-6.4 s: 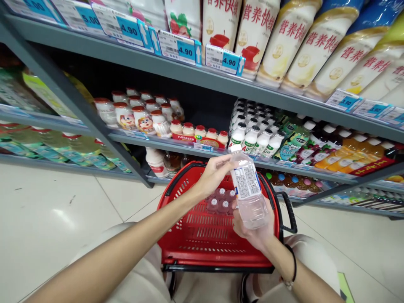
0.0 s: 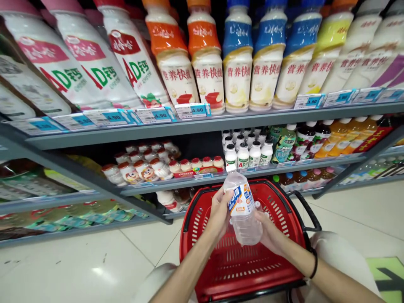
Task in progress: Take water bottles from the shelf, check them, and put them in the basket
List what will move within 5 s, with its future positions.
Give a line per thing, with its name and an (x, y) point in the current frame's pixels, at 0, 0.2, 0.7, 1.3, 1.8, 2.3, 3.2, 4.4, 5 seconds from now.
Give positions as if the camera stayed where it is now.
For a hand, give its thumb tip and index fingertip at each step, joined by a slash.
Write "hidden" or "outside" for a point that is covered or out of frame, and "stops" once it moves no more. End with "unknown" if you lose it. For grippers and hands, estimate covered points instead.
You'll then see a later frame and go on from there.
clear water bottle with white cap: (242, 207) (240, 209) (238, 210) (237, 215) (237, 216) (238, 213) (244, 210) (242, 205) (244, 209)
left hand: (235, 189)/(236, 187) (241, 196)/(238, 184) (232, 193)/(232, 182) (234, 201)/(234, 185) (235, 202)/(235, 189) (236, 194)/(234, 182) (249, 208)/(236, 181) (239, 203)/(233, 184) (240, 205)/(236, 185)
right hand: (253, 209)/(238, 214) (248, 224)/(243, 210) (248, 225)/(238, 224) (239, 240)/(241, 214) (239, 242)/(241, 216) (245, 230)/(241, 217) (257, 206)/(241, 226) (249, 223)/(255, 200) (256, 203)/(241, 212)

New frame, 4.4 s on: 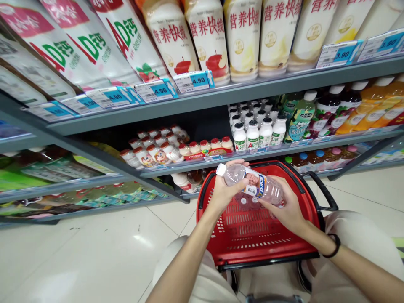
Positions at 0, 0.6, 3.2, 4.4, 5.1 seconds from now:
right hand: (259, 201)/(266, 179) (267, 181)/(252, 191) unknown

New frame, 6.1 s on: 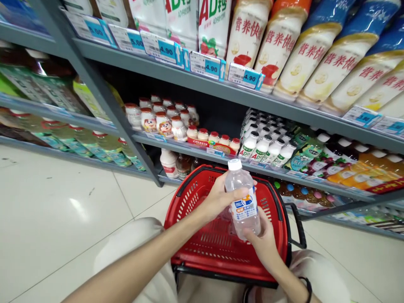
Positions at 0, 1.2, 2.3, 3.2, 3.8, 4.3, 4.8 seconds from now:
left hand: (249, 191)/(249, 178) (251, 195)/(251, 183) stops
right hand: (240, 228)/(247, 207) (238, 234)/(240, 213) stops

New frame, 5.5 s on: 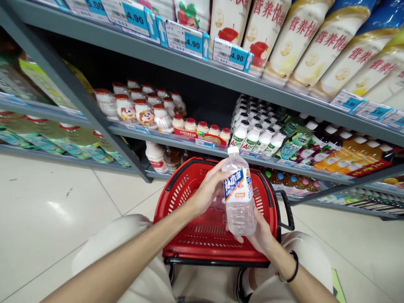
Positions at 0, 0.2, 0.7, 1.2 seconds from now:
clear water bottle with white cap: (239, 193) (244, 190) (242, 188) (249, 189)
left hand: (234, 174)/(239, 162) (238, 172)/(236, 158) (231, 165)/(233, 162) (233, 167)/(234, 164)
right hand: (253, 207)/(228, 214) (260, 196)/(229, 210) (252, 200)/(235, 202) (262, 193)/(233, 202)

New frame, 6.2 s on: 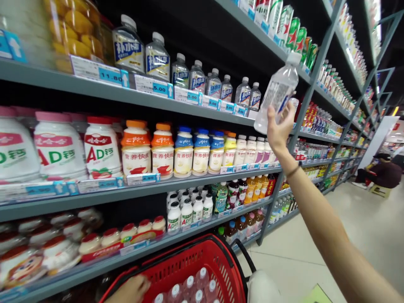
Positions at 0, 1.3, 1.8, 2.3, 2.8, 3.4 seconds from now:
clear water bottle with white cap: (277, 94) (181, 288) stops
left hand: (163, 278)/(147, 293) (183, 272)/(180, 255) (182, 265)/(180, 255) stops
right hand: (270, 109)/(285, 98) (194, 278)/outside (192, 280)/outside (192, 281)/outside (193, 279)/outside (193, 280)/outside

